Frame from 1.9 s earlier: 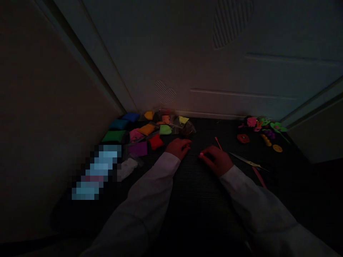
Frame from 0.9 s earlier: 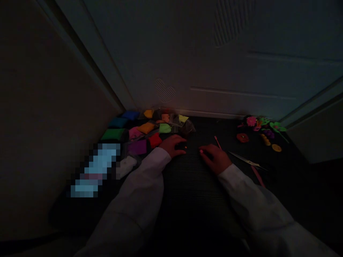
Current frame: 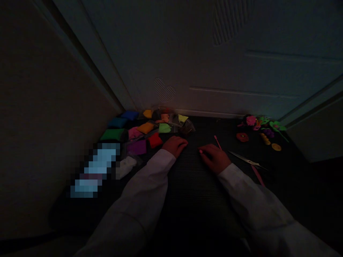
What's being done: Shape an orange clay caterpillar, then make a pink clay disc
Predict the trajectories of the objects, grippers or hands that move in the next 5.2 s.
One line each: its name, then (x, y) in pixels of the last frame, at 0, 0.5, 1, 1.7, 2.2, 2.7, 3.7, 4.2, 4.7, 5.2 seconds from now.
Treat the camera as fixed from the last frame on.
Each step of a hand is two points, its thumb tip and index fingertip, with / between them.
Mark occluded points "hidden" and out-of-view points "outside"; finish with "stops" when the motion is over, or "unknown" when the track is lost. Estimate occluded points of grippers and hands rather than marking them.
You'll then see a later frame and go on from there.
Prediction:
bag of pink clay: (134, 133) (134, 133) (134, 133) (134, 133) (134, 133) (133, 129) (193, 141) (194, 142) (192, 143) (190, 143)
left hand: (186, 144)/(188, 144) (189, 148)/(190, 146) (189, 149)/(190, 144) (188, 148)/(189, 144) (174, 137)/(175, 133) (143, 138)/(145, 136) (197, 152)/(195, 152) (199, 156)/(197, 154) (199, 158)/(199, 157) (198, 159)/(198, 159)
right hand: (202, 153)/(197, 150) (202, 153)/(200, 153) (203, 152)/(198, 149) (201, 154)/(200, 151) (201, 156)/(197, 152) (200, 157)/(198, 147) (196, 161)/(196, 155) (199, 161)/(197, 154) (202, 160)/(196, 155) (202, 159)/(195, 155)

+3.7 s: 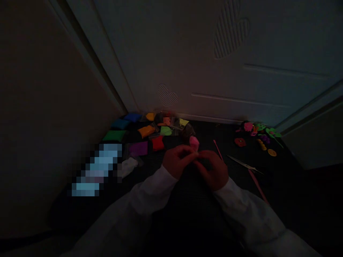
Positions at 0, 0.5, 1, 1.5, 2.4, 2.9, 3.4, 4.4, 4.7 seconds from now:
bag of pink clay: (194, 144) (195, 145) (193, 146) (191, 145) (192, 148) (197, 148) (196, 150) (198, 155) (199, 155)
left hand: (198, 155)/(195, 154) (199, 159)/(198, 157) (199, 160)/(199, 159) (198, 161)/(198, 161) (196, 163)/(194, 167) (186, 147)/(186, 140) (192, 150)/(192, 141) (195, 164)/(199, 148) (197, 164)/(199, 149)
right hand: (196, 163)/(196, 158) (199, 163)/(197, 157) (202, 162)/(196, 157) (202, 162)/(196, 158) (205, 160)/(199, 157) (206, 155)/(201, 149) (203, 158)/(200, 145) (207, 156)/(199, 150) (205, 160)/(201, 149)

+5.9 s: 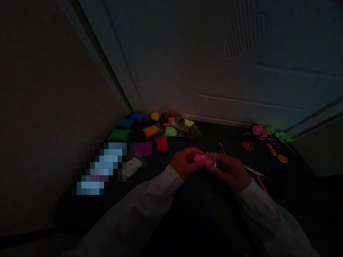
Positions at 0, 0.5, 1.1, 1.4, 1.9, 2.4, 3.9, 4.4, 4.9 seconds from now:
bag of pink clay: (204, 160) (203, 164) (202, 164) (204, 162) (196, 153) (182, 143) (200, 154) (200, 154) (201, 160)
piece of pink clay: hidden hidden hidden hidden (236, 145) (225, 146) (201, 172) stops
left hand: (206, 165)/(203, 155) (206, 166)/(200, 158) (206, 162)/(200, 158) (205, 165)/(202, 152) (197, 155)/(194, 147) (180, 144)/(180, 138) (197, 151)/(199, 148) (200, 151)/(199, 149) (203, 156)/(201, 154)
right hand: (210, 169)/(206, 156) (207, 170)/(203, 161) (205, 167)/(204, 166) (214, 165)/(211, 164) (239, 150)/(238, 142) (229, 147)/(227, 143) (209, 161)/(209, 158) (213, 159)/(207, 157) (210, 165)/(202, 158)

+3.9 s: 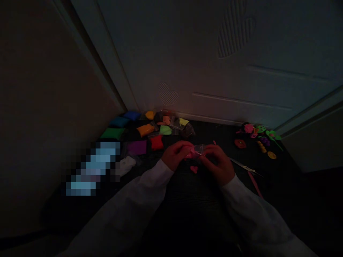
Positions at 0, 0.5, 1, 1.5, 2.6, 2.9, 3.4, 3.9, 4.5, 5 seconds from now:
bag of pink clay: (194, 151) (193, 152) (194, 158) (195, 154) (195, 161) (196, 161) (198, 160) (196, 155) (194, 158) (195, 161)
left hand: (190, 149)/(193, 146) (193, 149)/(193, 147) (196, 153)/(195, 152) (195, 161)/(197, 146) (201, 164)/(193, 161) (200, 165)/(194, 161) (199, 160)/(200, 166) (195, 156)/(195, 153) (198, 160)/(192, 157) (199, 164)/(193, 159)
right hand: (202, 158)/(203, 155) (206, 156)/(200, 154) (203, 162)/(196, 156) (204, 161)/(197, 153) (197, 168)/(194, 161) (197, 168)/(194, 162) (207, 162)/(204, 162) (209, 158)/(206, 155) (199, 166)/(196, 155) (197, 166)/(194, 160)

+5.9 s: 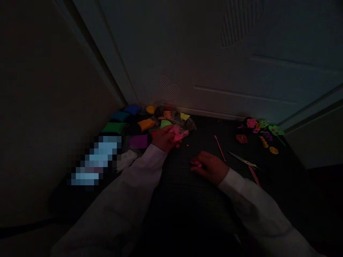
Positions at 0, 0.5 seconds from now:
piece of pink clay: (197, 164) (205, 156)
left hand: (178, 135)/(177, 128) (175, 128)/(173, 130)
right hand: (193, 170)/(191, 163) (198, 154)/(198, 149)

